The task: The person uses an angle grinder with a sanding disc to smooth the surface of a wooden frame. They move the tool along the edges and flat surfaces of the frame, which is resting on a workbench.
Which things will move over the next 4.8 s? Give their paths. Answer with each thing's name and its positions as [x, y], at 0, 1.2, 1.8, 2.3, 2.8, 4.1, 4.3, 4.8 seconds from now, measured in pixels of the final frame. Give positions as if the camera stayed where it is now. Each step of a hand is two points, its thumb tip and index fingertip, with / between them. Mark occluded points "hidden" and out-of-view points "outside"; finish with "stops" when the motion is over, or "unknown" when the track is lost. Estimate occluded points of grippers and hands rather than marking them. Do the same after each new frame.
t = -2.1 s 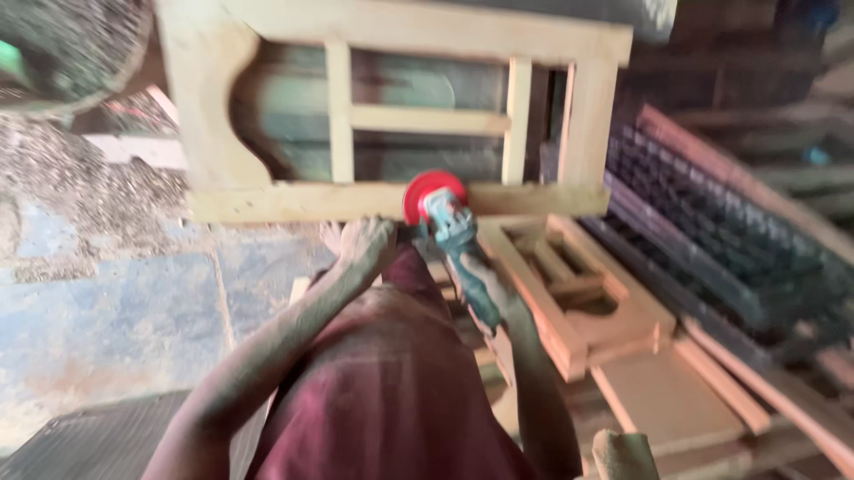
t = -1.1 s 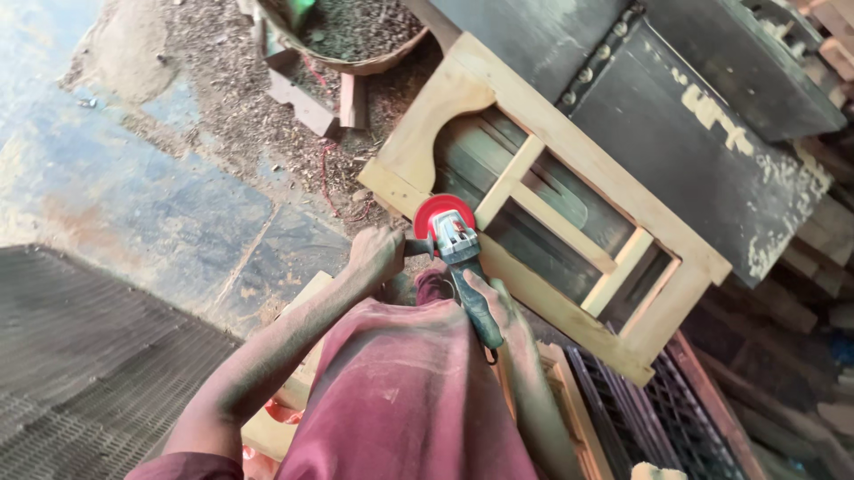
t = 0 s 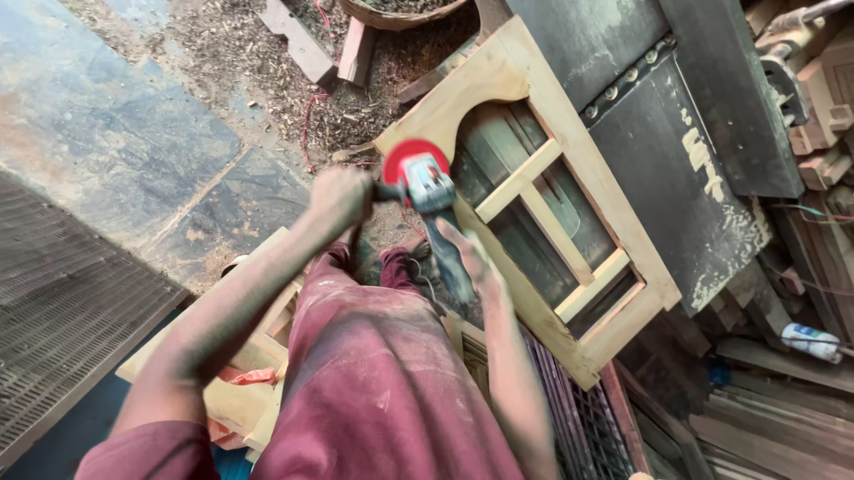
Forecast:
angle grinder with red sanding disc: [432, 200] [448, 236] [526, 316] [430, 197] [568, 362] [502, 282] [498, 276] [497, 276]
left hand: [364, 193]/[354, 200] [387, 229]/[373, 235] [465, 293]/[464, 291] [363, 184]/[344, 193] [511, 329]/[516, 328] [440, 256]/[437, 252] [438, 248]/[435, 243] [440, 252]/[433, 245]
right hand: [441, 223]/[432, 245] [457, 261]/[450, 283] [535, 335]/[519, 338] [454, 229]/[449, 254] [574, 384]/[554, 378] [517, 308]/[497, 320] [511, 302]/[495, 320] [510, 306]/[495, 307]

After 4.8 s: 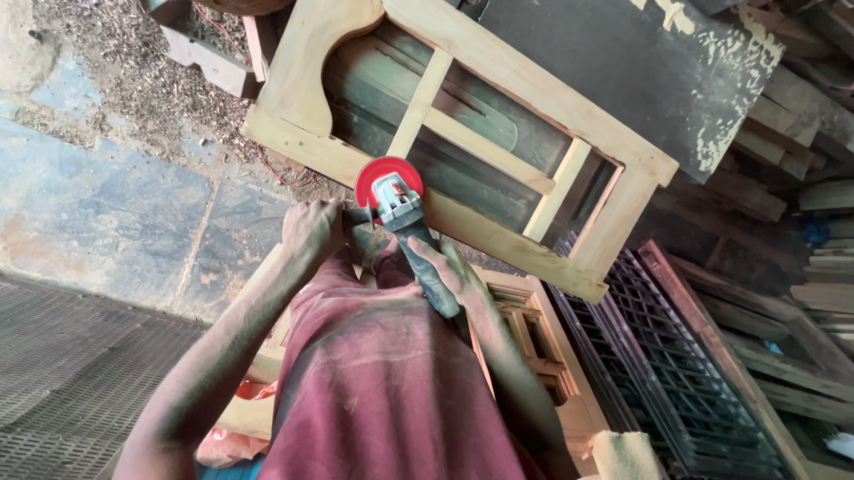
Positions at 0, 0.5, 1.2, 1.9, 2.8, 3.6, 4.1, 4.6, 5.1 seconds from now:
angle grinder with red sanding disc: [404, 220] [401, 219] [418, 210] [407, 206] [409, 199] [411, 196] [417, 178] [428, 144] [425, 134]
left hand: [342, 219]/[334, 216] [338, 219]/[331, 218] [352, 197]/[348, 204] [348, 197]/[342, 200] [342, 194]/[339, 198] [344, 196]/[341, 199] [350, 184]/[346, 186] [372, 155]/[359, 157] [366, 156]/[359, 159]
right hand: [414, 242]/[412, 251] [412, 242]/[411, 256] [422, 230]/[413, 252] [415, 226]/[412, 244] [416, 220]/[413, 243] [420, 214]/[419, 238] [428, 194]/[428, 216] [439, 161]/[437, 178] [443, 151]/[444, 173]

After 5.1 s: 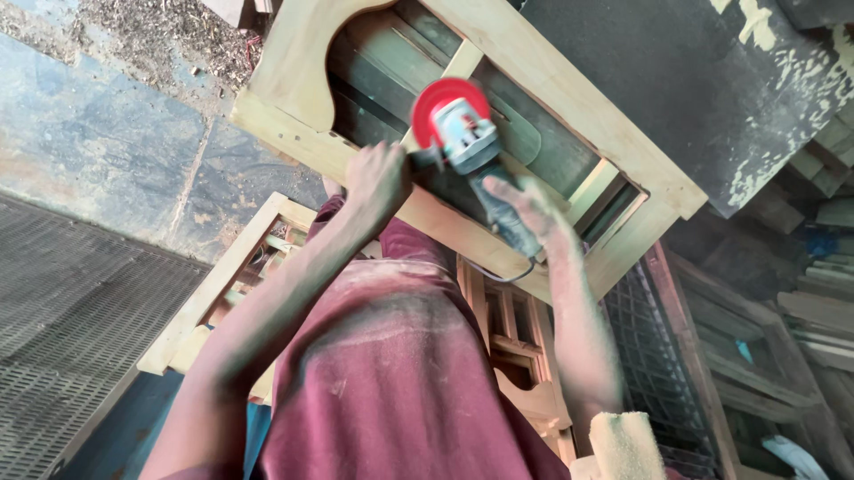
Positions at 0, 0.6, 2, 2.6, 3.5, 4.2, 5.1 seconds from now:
angle grinder with red sanding disc: [475, 155] [461, 183] [466, 118] [471, 155] [460, 161] [465, 143] [408, 249]
left hand: [406, 166]/[398, 168] [387, 167]/[383, 159] [403, 66]/[399, 63] [422, 98]/[416, 96] [409, 100]/[399, 102] [410, 81]/[400, 80] [354, 208]/[346, 199]
right hand: [493, 185]/[488, 199] [464, 211]/[455, 228] [459, 137]/[438, 158] [464, 175]/[436, 195] [452, 180]/[426, 200] [458, 161]/[431, 181] [403, 277]/[386, 283]

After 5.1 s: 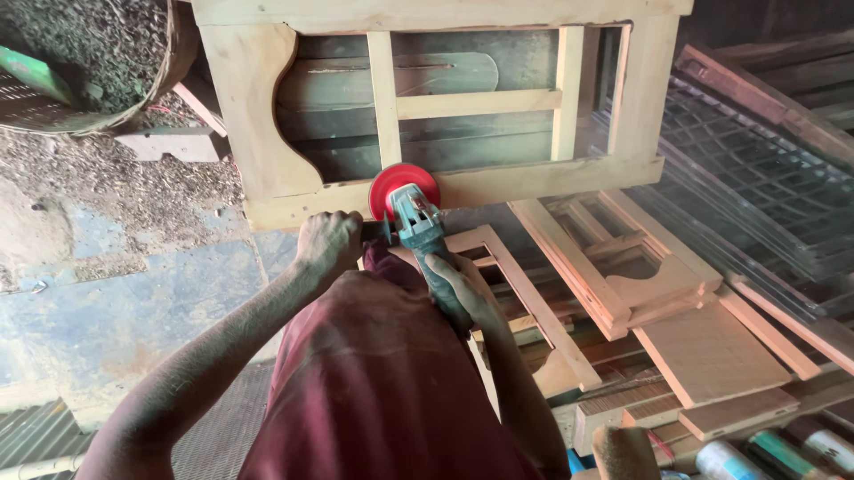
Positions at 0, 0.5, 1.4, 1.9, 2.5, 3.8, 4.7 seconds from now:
angle grinder with red sanding disc: [422, 233] [421, 186] [459, 147] [532, 135] [459, 124] [513, 135] [496, 131]
left hand: [359, 235]/[349, 234] [352, 184]/[348, 188] [389, 146]/[382, 156] [459, 138]/[454, 147] [389, 151]/[389, 156] [443, 159]/[441, 164] [427, 160]/[429, 160]
right hand: [430, 256]/[424, 271] [437, 213]/[434, 230] [472, 164]/[469, 188] [551, 148]/[541, 173] [482, 138]/[488, 161] [539, 151]/[536, 178] [524, 145]/[527, 175]

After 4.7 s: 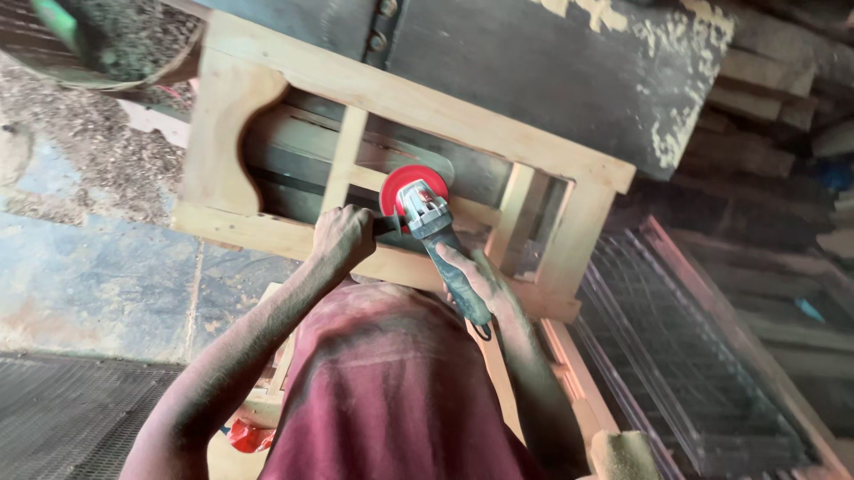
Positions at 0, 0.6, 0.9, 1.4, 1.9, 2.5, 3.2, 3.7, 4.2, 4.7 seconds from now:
angle grinder with red sanding disc: [431, 227] [513, 253] [528, 259] [398, 213] [443, 237] [534, 270] [518, 274] [555, 257] [569, 213] [563, 212]
left hand: [366, 226]/[369, 227] [450, 239]/[446, 241] [465, 242]/[461, 245] [338, 225]/[331, 228] [380, 235]/[376, 241] [471, 254]/[467, 259] [454, 252]/[450, 255] [497, 228]/[490, 227] [510, 174]/[507, 170] [505, 175]/[502, 171]
right hand: [442, 248]/[444, 273] [524, 273]/[511, 291] [538, 281]/[522, 291] [414, 237]/[419, 256] [454, 261]/[455, 279] [543, 292]/[531, 305] [529, 300]/[516, 308] [564, 285]/[544, 296] [582, 235]/[553, 255] [575, 233]/[543, 253]

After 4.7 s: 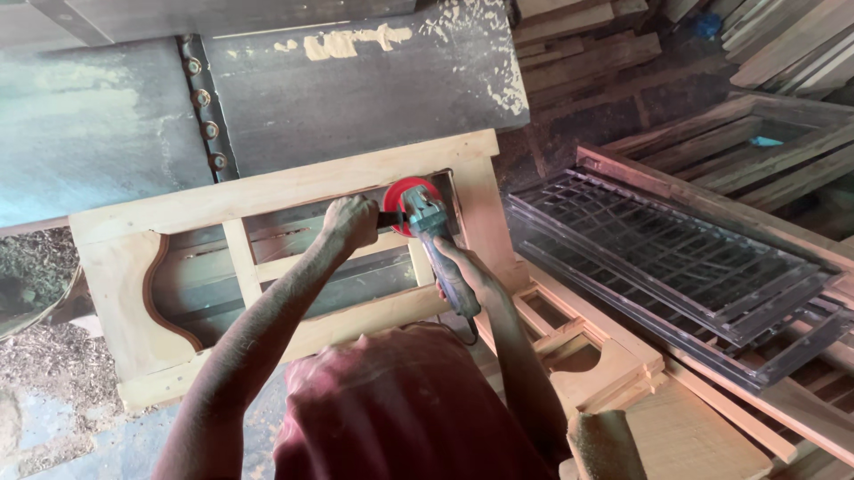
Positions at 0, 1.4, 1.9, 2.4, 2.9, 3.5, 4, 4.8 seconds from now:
angle grinder with red sanding disc: [428, 224] [436, 330] [437, 355] [456, 365] [444, 353] [450, 351] [455, 351] [456, 355]
left hand: [367, 226]/[365, 223] [374, 317]/[375, 315] [377, 343]/[377, 342] [394, 352]/[390, 350] [385, 345]/[382, 346] [387, 346]/[385, 346] [395, 343]/[394, 341] [393, 355]/[391, 351]
right hand: [439, 240]/[434, 267] [444, 350]/[436, 370] [441, 379]/[433, 395] [462, 393]/[457, 381] [454, 379]/[448, 392] [460, 376]/[448, 373] [466, 374]/[454, 373] [465, 381]/[459, 359]

